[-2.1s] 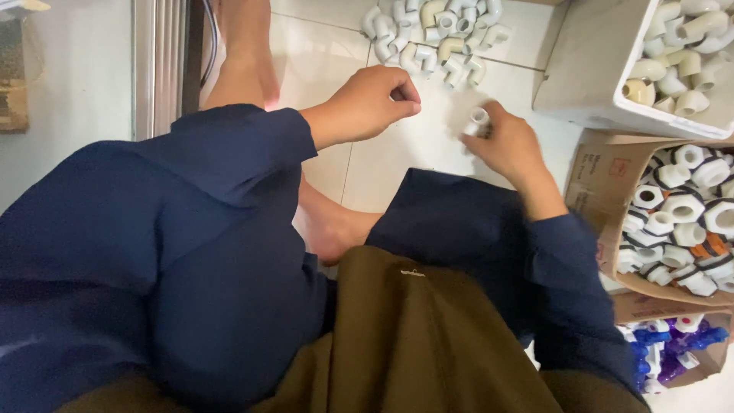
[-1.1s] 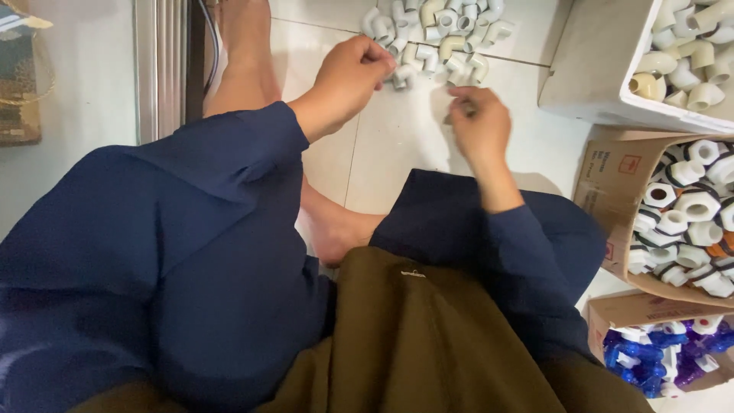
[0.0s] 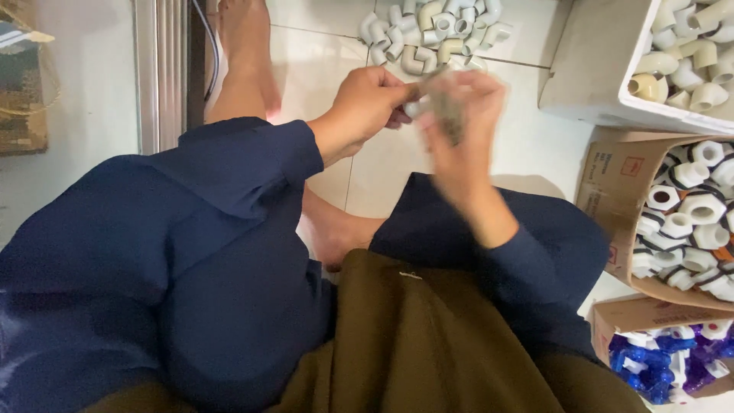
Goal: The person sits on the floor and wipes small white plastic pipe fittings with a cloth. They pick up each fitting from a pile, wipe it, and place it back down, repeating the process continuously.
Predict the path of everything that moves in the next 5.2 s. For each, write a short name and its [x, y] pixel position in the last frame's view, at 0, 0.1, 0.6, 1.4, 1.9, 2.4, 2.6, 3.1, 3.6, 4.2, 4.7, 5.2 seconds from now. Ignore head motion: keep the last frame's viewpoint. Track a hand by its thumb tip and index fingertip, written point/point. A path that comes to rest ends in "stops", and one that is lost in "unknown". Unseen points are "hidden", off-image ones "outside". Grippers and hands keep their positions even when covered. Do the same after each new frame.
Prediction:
grey-beige wiping cloth: [445, 109] [440, 102] [459, 156] [594, 63] [455, 77] [451, 115] [472, 105] [456, 107] [470, 116] [459, 128] [466, 115] [457, 133]
white plastic elbow fitting: [413, 109] [407, 104] [449, 117] hidden hidden hidden hidden hidden hidden hidden hidden hidden
white plastic elbow fitting: [456, 64] [456, 64] [456, 64] [456, 64] [449, 73] [419, 101] [422, 99] [435, 88] [441, 90] [447, 109] [444, 90] [454, 90]
left hand: [427, 85]/[404, 98] [425, 71]/[401, 90] [464, 120]/[456, 105] [416, 66]/[407, 85] [410, 83]/[418, 79] [423, 105]/[411, 117] [423, 99]/[412, 106] [433, 92]/[426, 92] [443, 93]/[431, 91] [446, 122]/[450, 107] [449, 113]/[443, 113] [447, 104]/[437, 96]
right hand: [427, 110]/[456, 85] [418, 103]/[420, 95] [462, 104]/[439, 125] outside [447, 88]/[459, 80] [429, 117]/[432, 95] [497, 72]/[474, 85] [466, 85]/[470, 56] [483, 81]/[483, 63] [477, 86]/[463, 77] [436, 111]/[461, 96] [458, 100]/[452, 76]

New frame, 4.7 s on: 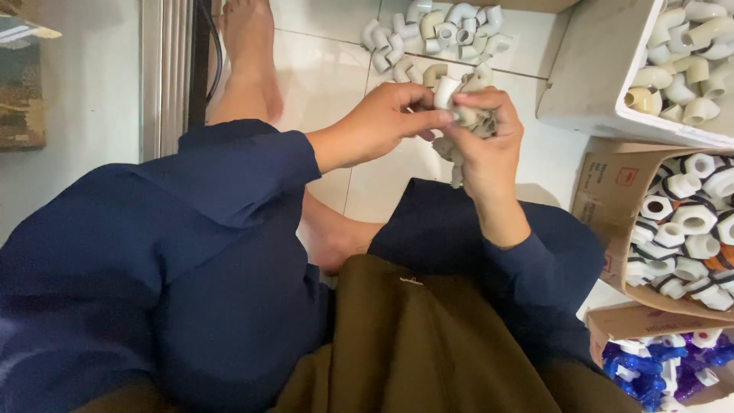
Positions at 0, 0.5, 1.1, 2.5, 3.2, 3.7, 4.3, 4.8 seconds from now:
grey-beige wiping cloth: [468, 120] [459, 138] [471, 107] [556, 92] [467, 100] [457, 129] [441, 116] [456, 152]
off-white plastic elbow fitting: [479, 75] [479, 75] [479, 75] [479, 75] [464, 79] [426, 103] [424, 112] [431, 123]
left hand: [451, 118]/[445, 117] [450, 109]/[440, 101] [437, 98]/[426, 105] [431, 131]/[442, 76] [418, 116]/[422, 103] [421, 107]/[412, 109] [429, 124]/[420, 116] [427, 133]/[433, 122]
right hand: [439, 116]/[464, 102] [461, 105]/[455, 82] [473, 120]/[465, 77] [609, 47]/[574, 73] [470, 87]/[482, 86] [457, 102]/[457, 106] [452, 100]/[436, 91] [450, 105]/[441, 125]

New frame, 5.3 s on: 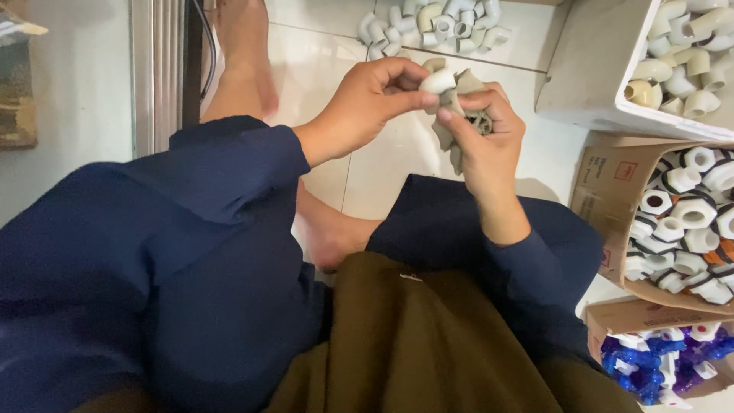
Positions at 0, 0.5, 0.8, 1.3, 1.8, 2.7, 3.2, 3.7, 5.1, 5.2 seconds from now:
grey-beige wiping cloth: [461, 120] [452, 131] [461, 131] [455, 99] [460, 102] [570, 54] [445, 74] [477, 126] [481, 116] [484, 115]
off-white plastic elbow fitting: [437, 83] [439, 86] [446, 85] [422, 105] [425, 109] hidden hidden hidden hidden hidden
cream plastic elbow fitting: [434, 64] [434, 64] [434, 64] [434, 64] [434, 64] [434, 64] [433, 71] [433, 90] [442, 92] [450, 91]
left hand: [435, 100]/[433, 85] [436, 100]/[428, 92] [442, 101]/[430, 90] [431, 118]/[416, 120] [423, 120]/[419, 106] [417, 94]/[422, 70] [412, 93]/[419, 80] [428, 106]/[414, 108] [433, 83]/[438, 95] [438, 86]/[446, 84]
right hand: [443, 110]/[455, 111] [444, 103]/[435, 104] [472, 101]/[455, 112] [438, 111]/[430, 96] [443, 111]/[434, 96] outside/[599, 9] [442, 82]/[448, 67] [479, 86]/[480, 76] [448, 129]/[472, 127] [467, 107]/[484, 72]

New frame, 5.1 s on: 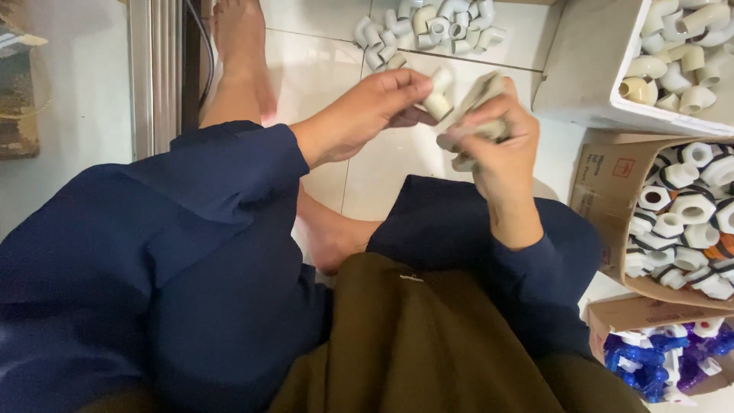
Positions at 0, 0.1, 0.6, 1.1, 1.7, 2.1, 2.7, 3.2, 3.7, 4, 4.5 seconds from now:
grey-beige wiping cloth: [478, 117] [480, 116] [484, 118] [473, 112] [459, 106] [446, 159] [535, 56] [472, 87] [439, 126] [437, 110] [451, 130]
cream plastic elbow fitting: [438, 94] [445, 93] [442, 89] [433, 89] [427, 113] [436, 113] hidden hidden hidden hidden hidden
ivory plastic elbow fitting: [491, 38] [491, 38] [491, 38] [491, 38] [491, 38] [491, 38] [491, 38] [461, 70] [422, 99] [414, 97] [430, 102]
left hand: [430, 85]/[435, 97] [435, 88]/[442, 86] [437, 112]/[442, 88] [434, 109]/[427, 79] [433, 132]/[425, 110] [441, 129]/[436, 109] [421, 90]/[401, 100] [411, 89]/[402, 97] [419, 115]/[415, 106] [419, 117]/[391, 109] [437, 123]/[424, 112]
right hand: [445, 130]/[469, 128] [464, 109]/[480, 74] [450, 125]/[463, 112] [445, 113]/[453, 117] [444, 122]/[434, 94] [450, 105]/[430, 130] [559, 11]/[549, 7] [481, 78]/[480, 66] [422, 118]/[428, 90] [430, 101]/[423, 77] [427, 109]/[436, 76]

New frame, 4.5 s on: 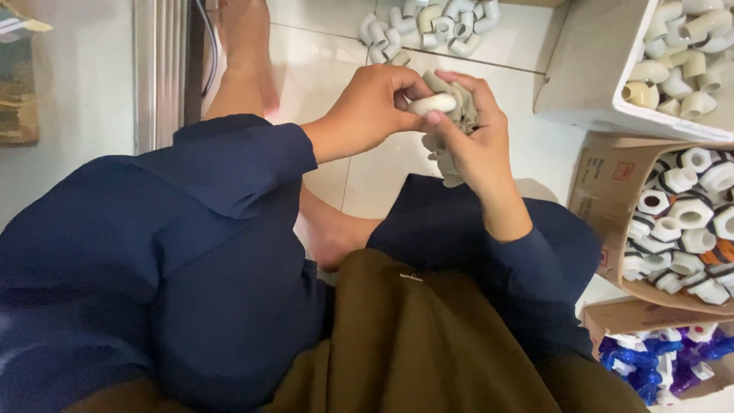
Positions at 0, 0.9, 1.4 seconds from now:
grey-beige wiping cloth: [453, 132] [458, 119] [463, 157]
ivory plastic elbow fitting: [434, 104] [441, 88] [445, 71]
left hand: [439, 125]/[427, 114] [441, 111]/[441, 97] [435, 86]/[443, 61]
right hand: [430, 111]/[440, 78] [432, 108]/[452, 98] [445, 106]/[449, 120]

